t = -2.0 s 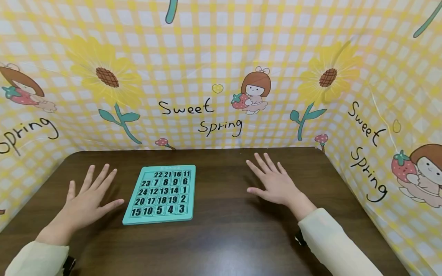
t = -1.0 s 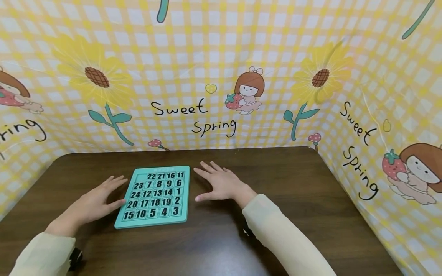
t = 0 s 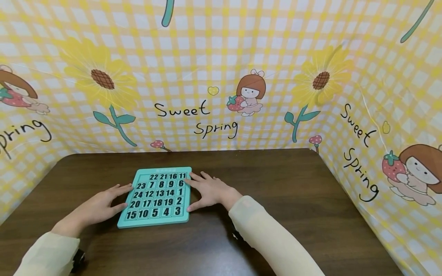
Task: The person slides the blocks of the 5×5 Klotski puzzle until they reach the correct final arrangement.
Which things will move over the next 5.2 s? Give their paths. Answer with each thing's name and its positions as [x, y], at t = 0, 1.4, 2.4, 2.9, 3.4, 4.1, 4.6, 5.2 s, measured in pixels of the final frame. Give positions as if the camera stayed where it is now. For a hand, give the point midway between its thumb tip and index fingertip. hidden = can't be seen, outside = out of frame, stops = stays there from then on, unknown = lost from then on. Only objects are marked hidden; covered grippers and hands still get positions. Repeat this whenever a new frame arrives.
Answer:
teal sliding number puzzle: [157, 196] [164, 198] [185, 204] [197, 206] [211, 212] [221, 220] stops
left hand: [127, 194] [133, 200] [152, 206] [162, 210] [175, 215] [184, 224] [186, 224] [188, 219]

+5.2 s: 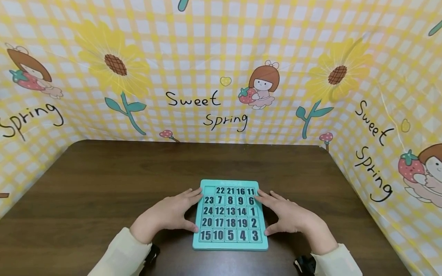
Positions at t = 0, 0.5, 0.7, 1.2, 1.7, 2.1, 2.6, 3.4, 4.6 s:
right hand: [250, 211] [237, 197] [230, 196] [214, 200] [209, 203] [203, 203] unknown

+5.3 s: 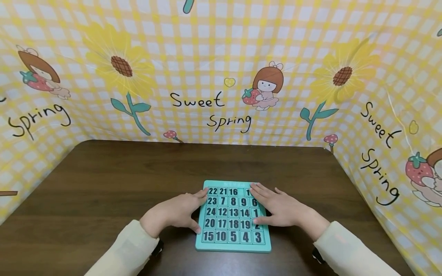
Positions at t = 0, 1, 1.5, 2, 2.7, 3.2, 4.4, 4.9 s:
right hand: [242, 203] [246, 213] unknown

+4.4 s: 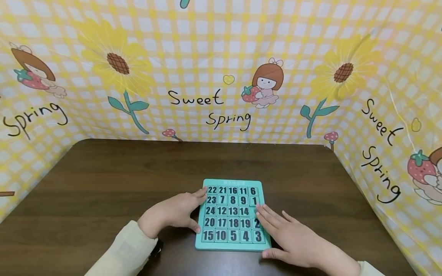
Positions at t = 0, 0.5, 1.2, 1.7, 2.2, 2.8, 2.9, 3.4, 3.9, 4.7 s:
right hand: [250, 231] [251, 237] [251, 230] [254, 251] [253, 241] [243, 248] [241, 250] [246, 253] [254, 252] [230, 253]

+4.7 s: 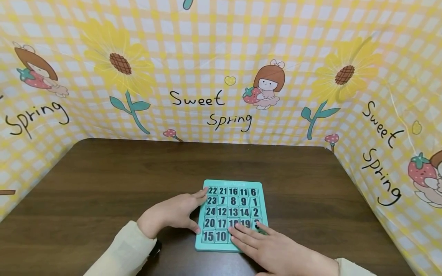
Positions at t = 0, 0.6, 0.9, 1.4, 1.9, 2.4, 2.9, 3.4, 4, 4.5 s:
right hand: [230, 253] [244, 254] [238, 250] [220, 254] [229, 255] [226, 254] [207, 255] [218, 256] [216, 246] [209, 244]

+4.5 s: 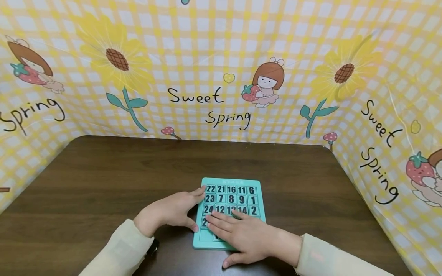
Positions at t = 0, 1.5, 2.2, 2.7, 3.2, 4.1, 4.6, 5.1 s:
right hand: [206, 242] [205, 235] [208, 218] unknown

